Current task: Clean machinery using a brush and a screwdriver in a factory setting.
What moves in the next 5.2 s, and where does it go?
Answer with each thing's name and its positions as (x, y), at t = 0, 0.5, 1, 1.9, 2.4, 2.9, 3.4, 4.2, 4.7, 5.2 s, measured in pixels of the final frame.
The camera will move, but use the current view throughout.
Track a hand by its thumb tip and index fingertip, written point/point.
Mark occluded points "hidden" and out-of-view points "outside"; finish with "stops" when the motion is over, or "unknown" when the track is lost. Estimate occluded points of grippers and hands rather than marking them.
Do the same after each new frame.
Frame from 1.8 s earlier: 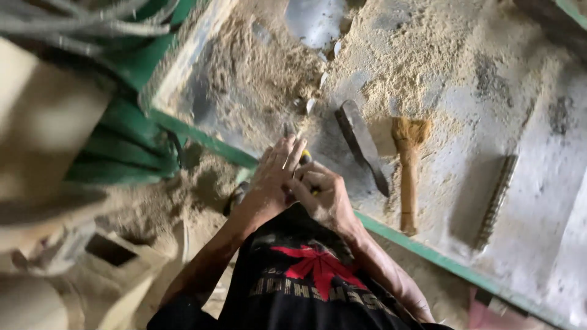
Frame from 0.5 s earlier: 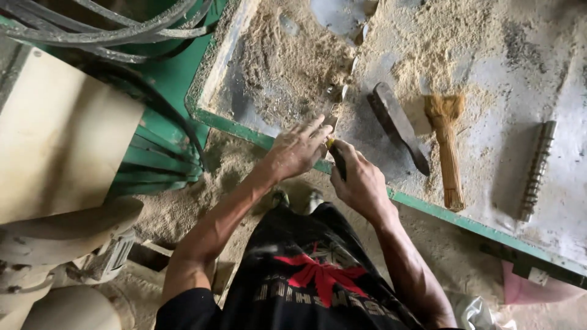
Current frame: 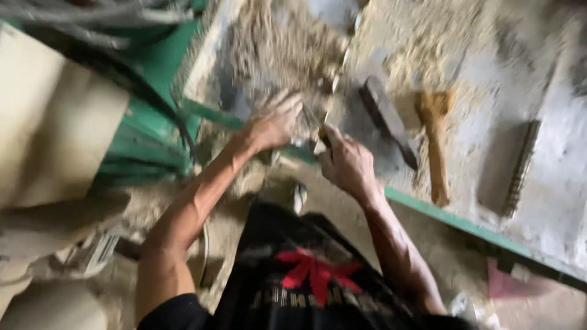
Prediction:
screwdriver with black and yellow handle: (322, 131) (316, 153) (299, 145) (300, 148) (320, 98) (303, 114) (312, 129) (306, 130) (311, 80) (305, 130)
left hand: (293, 128)/(301, 104) (302, 99)/(306, 67) (296, 139)/(290, 113) (295, 134)/(288, 110) (294, 137)/(275, 130) (295, 136)/(283, 116) (291, 134)/(271, 132) (292, 133)/(280, 120) (291, 134)/(275, 126) (292, 132)/(282, 116)
right hand: (327, 154)/(327, 128) (319, 166)/(323, 144) (301, 170)/(304, 143) (304, 167)/(304, 144) (322, 114)/(323, 113) (306, 129)/(305, 107) (314, 147)/(313, 133) (309, 142)/(310, 134) (314, 103)/(315, 97) (309, 141)/(308, 134)

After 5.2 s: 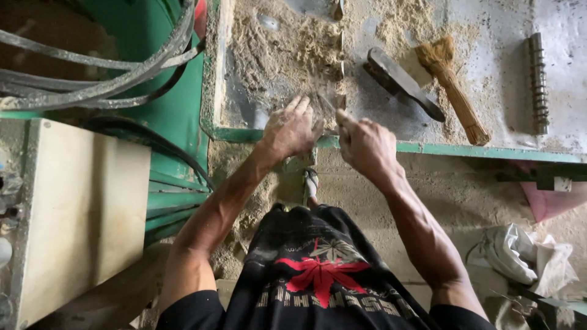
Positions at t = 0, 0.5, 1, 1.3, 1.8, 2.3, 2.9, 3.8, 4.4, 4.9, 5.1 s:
screwdriver with black and yellow handle: (337, 115) (324, 71) (327, 108) (318, 81) (332, 118) (327, 112) (316, 68) (329, 66) (326, 106) (330, 112) (324, 113)
left hand: (323, 122)/(305, 112) (321, 125)/(296, 136) (320, 121)/(301, 124) (318, 130)/(301, 131) (318, 121)/(303, 123) (315, 119)/(298, 116) (314, 123)/(295, 137) (312, 119)/(299, 127) (317, 115)/(309, 99) (315, 114)/(300, 100) (316, 112)/(298, 110)
right hand: (346, 124)/(340, 118) (330, 84)/(322, 75) (338, 119)/(332, 114) (324, 92)/(316, 79) (341, 131)/(334, 118) (336, 129)/(328, 110) (320, 71)/(314, 64) (333, 79)/(328, 69) (332, 115)/(325, 98) (338, 118)/(332, 116) (331, 124)/(324, 107)

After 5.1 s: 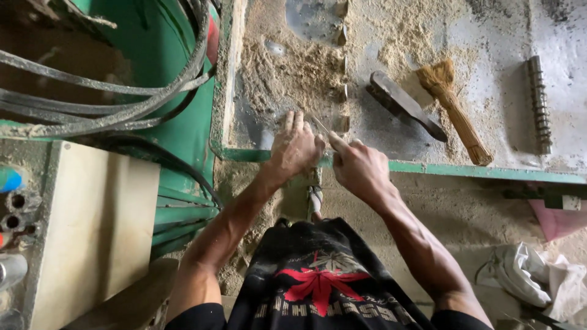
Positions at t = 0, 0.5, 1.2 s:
screwdriver with black and yellow handle: (330, 136) (327, 105) (316, 89)
left hand: (322, 134)/(305, 130) (319, 135)/(301, 147) (320, 133)/(303, 136)
right hand: (337, 146)/(330, 129) (331, 113)/(325, 105) (320, 100)/(311, 91)

